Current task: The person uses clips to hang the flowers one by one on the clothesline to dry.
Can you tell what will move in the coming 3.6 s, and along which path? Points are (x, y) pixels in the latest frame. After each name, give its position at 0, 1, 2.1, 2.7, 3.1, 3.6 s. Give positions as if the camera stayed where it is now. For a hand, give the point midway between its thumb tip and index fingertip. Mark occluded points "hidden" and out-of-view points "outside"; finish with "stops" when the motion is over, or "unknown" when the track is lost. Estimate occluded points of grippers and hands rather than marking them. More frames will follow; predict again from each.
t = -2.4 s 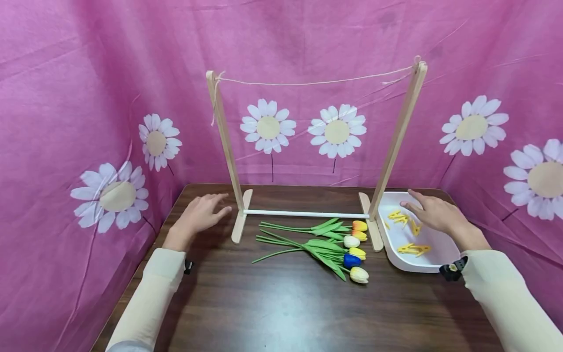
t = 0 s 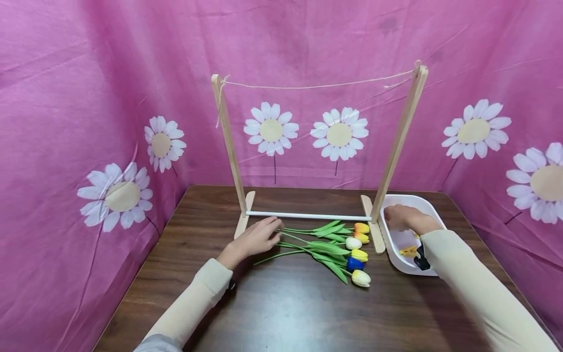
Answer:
blue tulip: (320, 252) (322, 241) (307, 209) (282, 190) (270, 166) hidden
yellow clothespin: hidden (389, 206) (401, 178) (372, 167) (338, 150) hidden
left hand: (287, 236) (295, 223) (289, 189) (282, 164) (273, 141) unknown
right hand: (397, 227) (397, 209) (406, 183) (378, 166) (343, 147) unknown

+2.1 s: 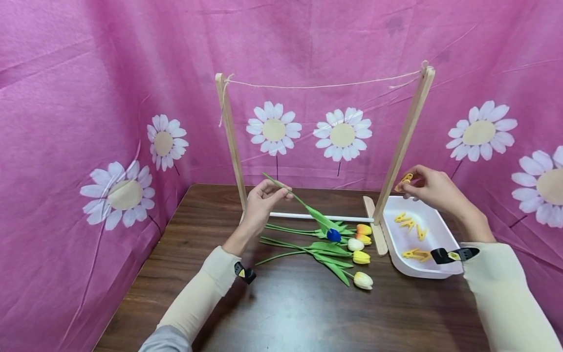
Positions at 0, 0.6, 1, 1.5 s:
blue tulip: (310, 210) (285, 190) (273, 167) hidden
yellow clothespin: (406, 180) (376, 169) (342, 151) hidden
left hand: (292, 190) (285, 165) (276, 141) unknown
right hand: (410, 185) (383, 168) (347, 148) unknown

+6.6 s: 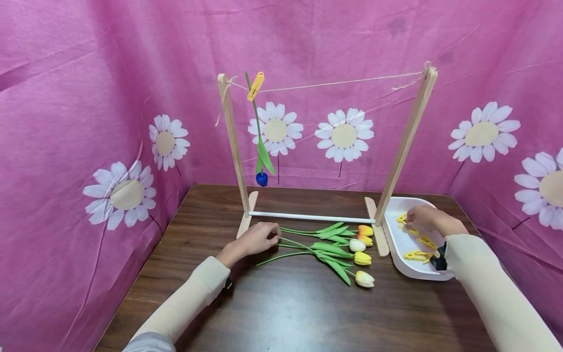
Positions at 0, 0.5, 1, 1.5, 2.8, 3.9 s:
cream-yellow tulip: (325, 258) (327, 256) (326, 252) (322, 243) (304, 217) (292, 169)
yellow clothespin: (409, 225) (405, 223) (406, 222) (405, 210) (398, 199) (348, 174)
left hand: (285, 240) (288, 242) (289, 239) (290, 222) (306, 208) (303, 162)
right hand: (417, 230) (412, 229) (414, 225) (413, 214) (401, 202) (353, 176)

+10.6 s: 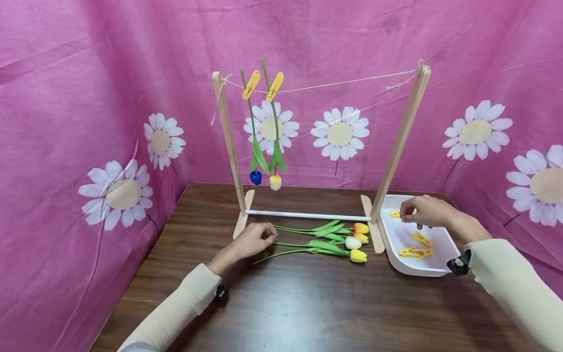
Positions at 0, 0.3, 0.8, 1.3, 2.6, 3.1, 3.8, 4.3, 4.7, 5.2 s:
yellow tulip: (313, 250) (313, 250) (313, 249) (314, 247) (319, 232) (313, 221) (303, 206) (311, 189) (309, 171) (308, 152)
yellow clothespin: (410, 252) (410, 252) (409, 253) (408, 249) (402, 196) (392, 191) (369, 179) (356, 169) (348, 161) (339, 150)
left hand: (280, 240) (283, 256) (281, 252) (283, 246) (284, 231) (282, 220) (287, 189) (300, 172) (310, 156) (310, 131)
right hand: (411, 222) (409, 238) (413, 254) (408, 245) (402, 205) (392, 198) (372, 186) (359, 172) (353, 163) (345, 151)

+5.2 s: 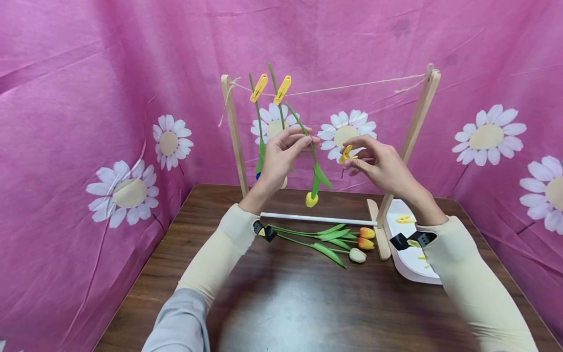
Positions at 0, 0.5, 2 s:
yellow tulip: (314, 154) (314, 135) hidden
yellow clothespin: (346, 154) (335, 139) hidden
left hand: (317, 134) (318, 114) unknown
right hand: (352, 154) (342, 139) unknown

